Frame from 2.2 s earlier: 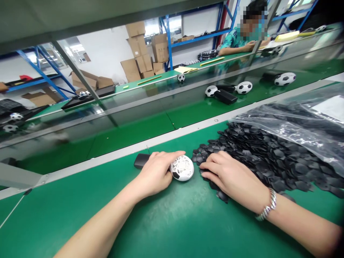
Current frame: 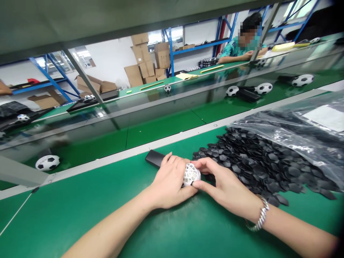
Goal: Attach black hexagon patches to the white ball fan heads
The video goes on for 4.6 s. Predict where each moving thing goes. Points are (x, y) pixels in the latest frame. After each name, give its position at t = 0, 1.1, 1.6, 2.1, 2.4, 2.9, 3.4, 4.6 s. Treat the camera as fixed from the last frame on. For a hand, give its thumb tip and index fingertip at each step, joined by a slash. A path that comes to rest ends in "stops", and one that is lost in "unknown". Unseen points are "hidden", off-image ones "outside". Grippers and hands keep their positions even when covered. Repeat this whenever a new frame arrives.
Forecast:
white soccer-ball fan with black handle: (190, 174) (182, 174) (184, 174) stops
black hexagon patch: (192, 183) (176, 181) hidden hidden hidden hidden hidden hidden
black hexagon patch: hidden (198, 162) (198, 177) (195, 175) (196, 177) (195, 178) (198, 179) (190, 181)
left hand: (200, 187)/(196, 169) (185, 191)/(195, 167) (184, 193)/(193, 167) (193, 195)/(193, 166) (194, 194)/(194, 167) (193, 194)/(194, 167) (193, 193)/(194, 167) (193, 188)/(196, 168)
right hand: (196, 181)/(193, 170) (202, 165)/(195, 164) (199, 178)/(195, 177) (200, 177)/(194, 178) (201, 179)/(195, 178) (201, 179)/(194, 177) (201, 182)/(199, 181) (190, 179)/(195, 177)

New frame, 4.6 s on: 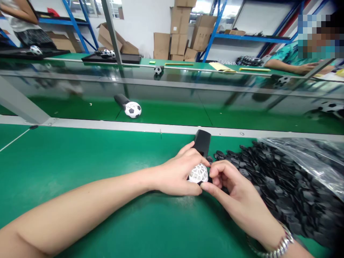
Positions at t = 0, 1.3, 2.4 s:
white soccer-ball fan with black handle: (198, 172) (189, 167) (191, 168)
black hexagon patch: (201, 183) (182, 172) (185, 174)
left hand: (201, 191)/(213, 172) (187, 185)/(208, 161) (198, 186)/(204, 165)
right hand: (202, 180)/(209, 181) (217, 173)/(211, 162) (203, 174)/(198, 177)

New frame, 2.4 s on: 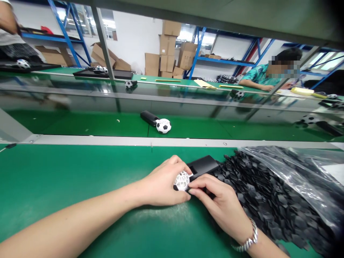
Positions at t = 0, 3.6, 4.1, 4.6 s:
white soccer-ball fan with black handle: (183, 180) (248, 126) stops

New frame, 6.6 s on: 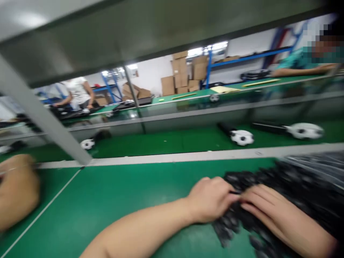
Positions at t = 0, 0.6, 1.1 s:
left hand: (241, 199)/(234, 195) (233, 190)/(234, 191) (234, 190)/(228, 193)

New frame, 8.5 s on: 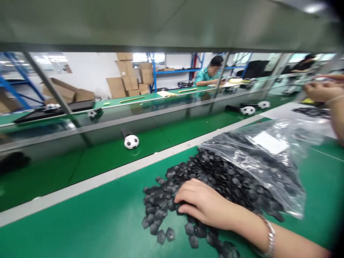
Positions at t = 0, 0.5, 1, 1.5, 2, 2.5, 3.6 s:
right hand: (179, 208)/(176, 205) (178, 213)/(176, 202) (190, 240)/(183, 220) (190, 212)/(184, 203) (147, 203)/(139, 194) (184, 195)/(177, 191) (184, 195)/(180, 198)

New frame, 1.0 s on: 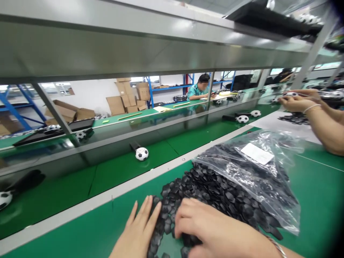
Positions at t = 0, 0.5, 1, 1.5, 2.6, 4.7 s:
left hand: outside/(162, 203) (173, 214)/(166, 184) (172, 210)/(162, 184) (170, 204)/(163, 185) (171, 218)/(174, 217) unknown
right hand: outside/(178, 245) (184, 236)/(178, 225) (142, 228)/(135, 218) (178, 216)/(172, 211) (177, 215)/(173, 219) (123, 253)/(127, 243)

